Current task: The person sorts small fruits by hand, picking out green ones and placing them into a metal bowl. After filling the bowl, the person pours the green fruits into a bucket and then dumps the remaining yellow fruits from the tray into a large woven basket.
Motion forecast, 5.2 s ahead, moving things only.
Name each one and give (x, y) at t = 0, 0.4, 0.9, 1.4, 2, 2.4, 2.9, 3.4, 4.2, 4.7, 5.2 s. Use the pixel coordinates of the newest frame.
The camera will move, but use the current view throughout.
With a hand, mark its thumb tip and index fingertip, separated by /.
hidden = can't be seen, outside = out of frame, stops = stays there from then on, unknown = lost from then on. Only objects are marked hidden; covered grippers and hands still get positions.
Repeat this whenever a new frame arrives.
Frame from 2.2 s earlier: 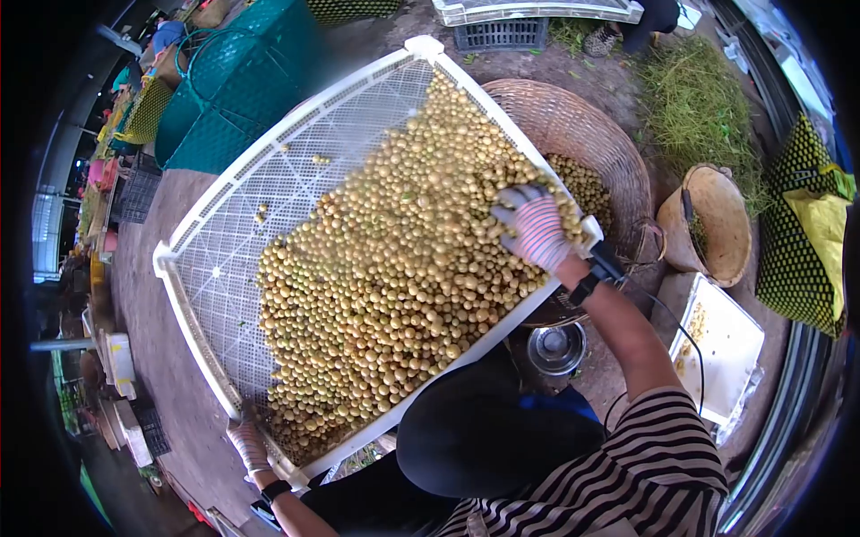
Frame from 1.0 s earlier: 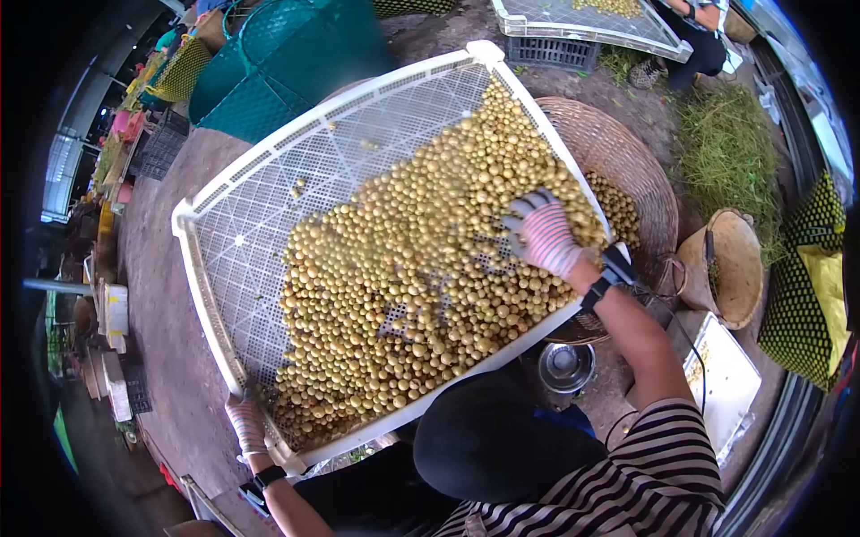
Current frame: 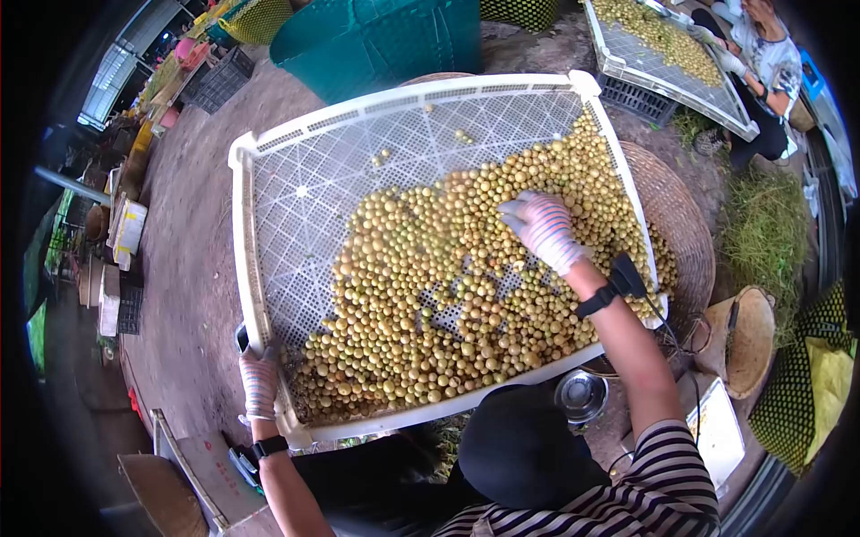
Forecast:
white perforated plastic tray: (441, 242) (440, 244) (440, 243) (447, 246) (437, 250) (438, 251) (442, 242) (432, 251) (413, 253) (414, 247) (426, 248)
pile of small yellow fruits: (477, 275) (477, 279) (477, 279) (477, 279) (477, 285) (479, 280) (477, 275) (477, 275) (470, 276) (488, 264) (528, 256)
right hand: (506, 218)/(509, 209) (533, 207)/(533, 207) (549, 233)/(550, 232) (624, 397)/(618, 393) (529, 233)/(528, 218) (533, 238)/(539, 220) (516, 206)/(522, 209) (592, 379)/(586, 367) (426, 337)/(393, 321) (345, 384)/(331, 385) (513, 261)/(506, 246)

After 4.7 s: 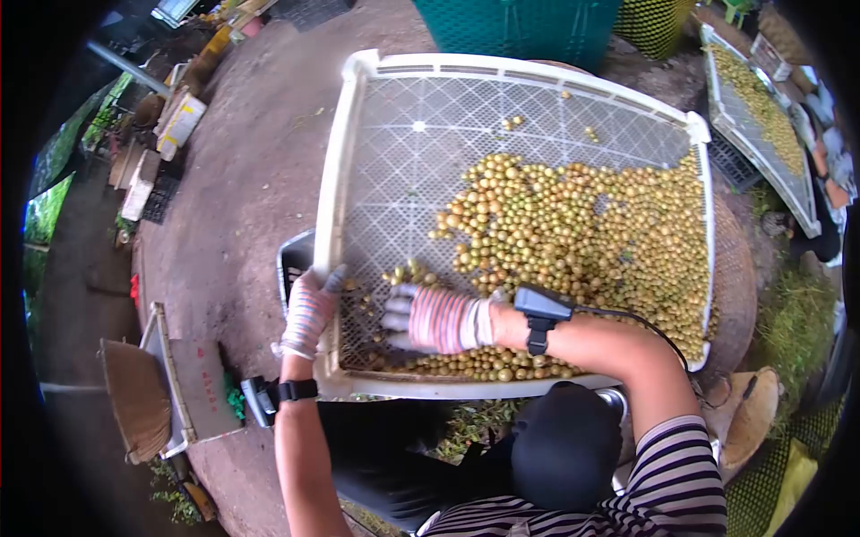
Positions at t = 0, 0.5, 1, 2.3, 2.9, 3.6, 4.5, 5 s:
pile of small yellow fruits: (578, 262) (603, 267) (614, 261) (587, 289) (577, 289) (591, 290) (617, 271) (623, 275)
left hand: (345, 270)/(339, 269) (344, 272)/(342, 265) (345, 272)/(339, 266) (334, 279)/(330, 270) (334, 278)/(328, 276) (344, 277)/(337, 285) (331, 283)/(326, 276) (312, 286)/(311, 272)
right hand: (411, 339)/(395, 336) (607, 267)/(603, 251) (496, 211)/(490, 201) (670, 268)/(671, 263) (674, 164)/(681, 155) (641, 282)/(643, 261) (577, 329)/(565, 311) (670, 312)/(668, 297)

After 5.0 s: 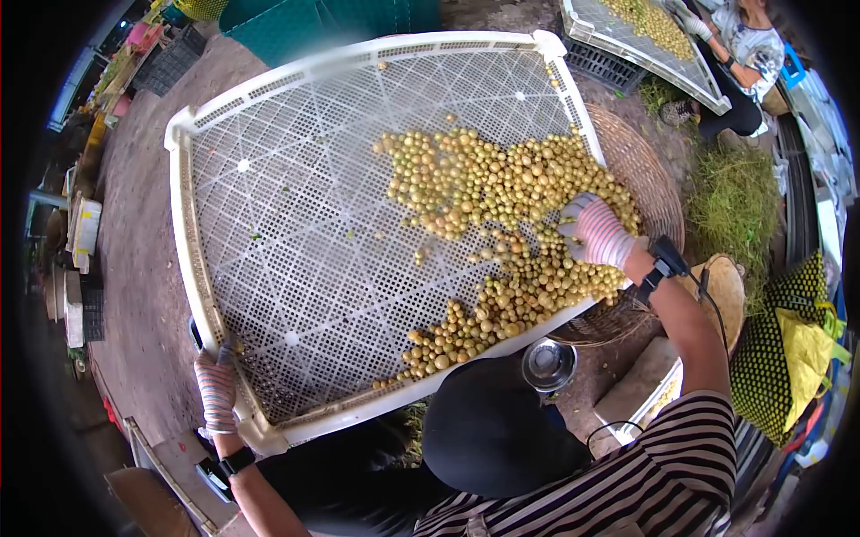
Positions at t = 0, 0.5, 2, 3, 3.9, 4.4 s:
white perforated plastic tray: (392, 217) (395, 218) (403, 199) (383, 219) (389, 202) (383, 219)
pile of small yellow fruits: (517, 222) (535, 209) (531, 196) (549, 231) (554, 244) (565, 244)
left hand: (219, 354)/(213, 342) (230, 340)/(227, 347) (232, 342)/(229, 345) (232, 351)/(227, 348) (231, 342)/(229, 342) (233, 343)/(229, 359)
right hand: (573, 245)/(565, 230) (429, 369)/(409, 367) (465, 210)/(470, 193) (574, 212)/(577, 203) (541, 133)/(553, 123) (578, 235)/(577, 215)

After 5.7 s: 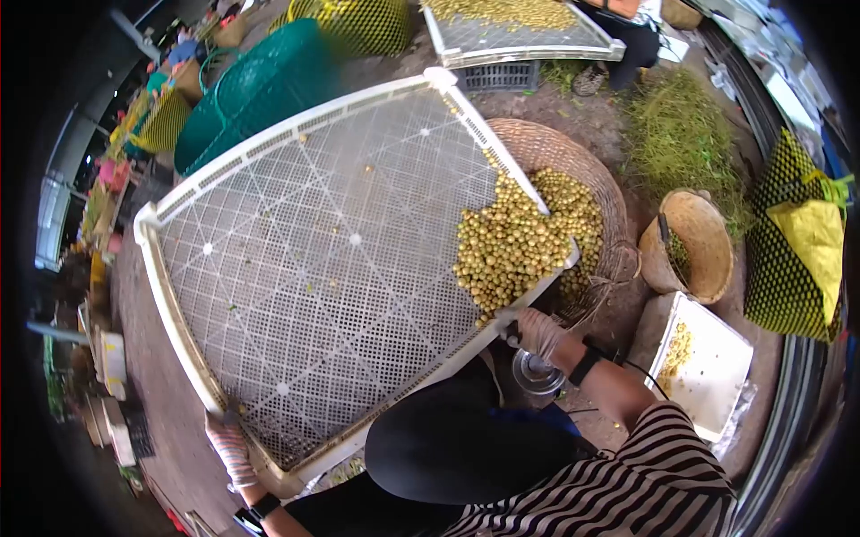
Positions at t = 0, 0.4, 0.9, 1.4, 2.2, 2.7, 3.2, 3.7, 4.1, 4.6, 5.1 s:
white perforated plastic tray: (347, 258) (325, 252) (299, 237) (295, 243) (292, 250) (295, 292) (318, 337) (319, 329) (346, 296) stops
pile of small yellow fruits: (513, 244) (503, 242) (520, 236) (552, 217) stops
left hand: (229, 406)/(221, 400) (231, 440)/(221, 434) (220, 445)/(208, 439) (232, 443)/(221, 438) (227, 448)/(222, 445) (231, 471)/(231, 470) (279, 487)/(282, 490) (277, 477)/(259, 471) (247, 502)/(223, 488) (295, 408)/(271, 394) (332, 380)/(311, 359)
right hand: (500, 337)/(496, 324) (498, 319)/(494, 328) (473, 307)/(469, 317) (456, 316)/(457, 300) (467, 312)/(457, 302) (450, 273)/(452, 284) (437, 347)/(450, 342) (389, 357)/(387, 359) (621, 233)/(621, 233) (626, 342)/(628, 345) (630, 384)/(635, 394)

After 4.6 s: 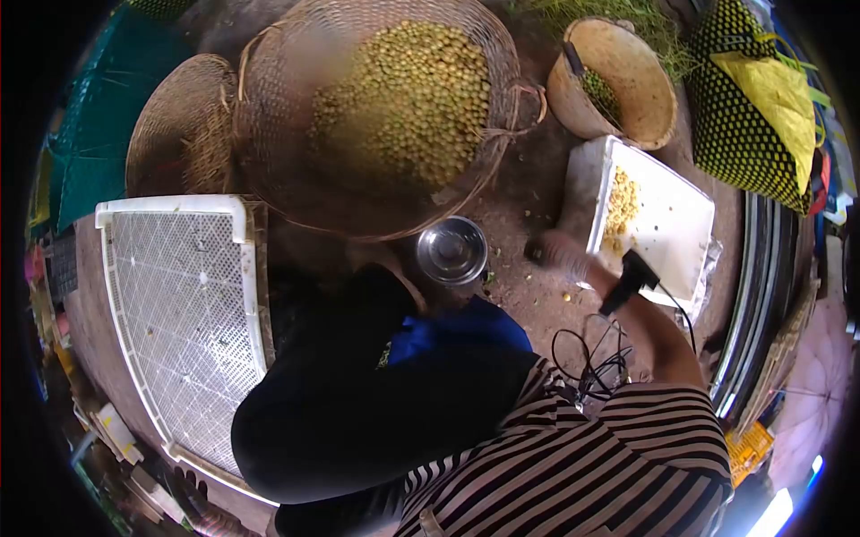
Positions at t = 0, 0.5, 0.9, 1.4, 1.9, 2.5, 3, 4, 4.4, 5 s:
white perforated plastic tray: (185, 329) (185, 329) (185, 329) (211, 366) (241, 341) (220, 327) stops
left hand: (190, 499)/(178, 485) (197, 464)/(180, 445) (226, 438)/(211, 419) (263, 375)/(247, 365) (228, 385)/(219, 378) (202, 437)/(193, 427) (335, 256)/(330, 247) (335, 226)/(330, 219) (338, 239)/(329, 236) (338, 190)/(330, 182)
right hand: (535, 261)/(540, 262) (560, 290)/(568, 299) (546, 303)/(552, 302) (346, 243)/(335, 224) (342, 220)/(350, 223) (393, 132)/(378, 112) (332, 119)/(359, 68) (351, 48)/(350, 42) (341, 65)/(350, 59) (349, 152)/(350, 147)

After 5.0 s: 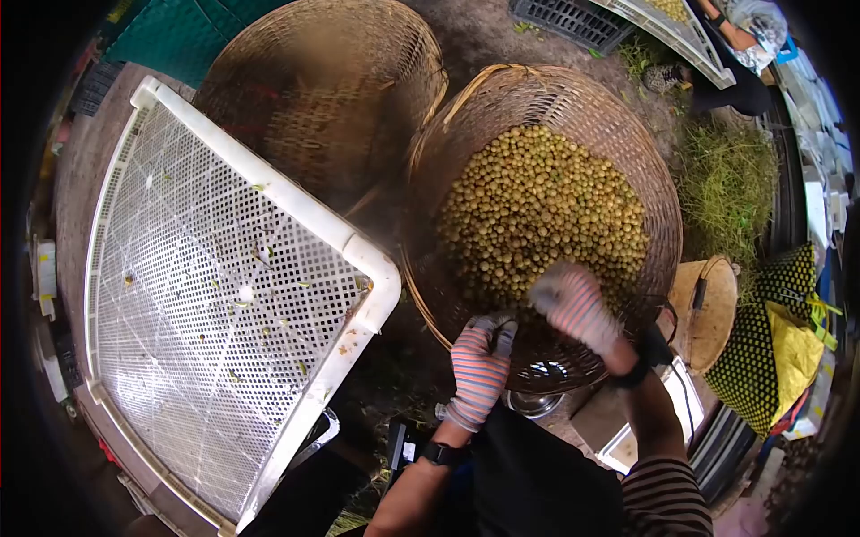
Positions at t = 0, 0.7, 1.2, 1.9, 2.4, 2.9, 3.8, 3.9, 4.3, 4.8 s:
left hand: (513, 329)/(509, 313) (514, 335)/(516, 310) (513, 340)/(518, 315) (511, 345)/(518, 318) (527, 337)/(513, 308) (518, 336)/(519, 307) (517, 350)/(514, 339) (516, 350)/(515, 338) (514, 352)/(516, 334) (516, 352)/(520, 333)
right hand: (539, 292)/(541, 287) (575, 375)/(573, 371) (569, 181)/(567, 163) (551, 167)/(563, 174) (541, 273)/(537, 280) (581, 321)/(579, 311) (532, 183)/(534, 156) (514, 195)/(503, 175) (506, 236)/(501, 225) (518, 196)/(521, 196)

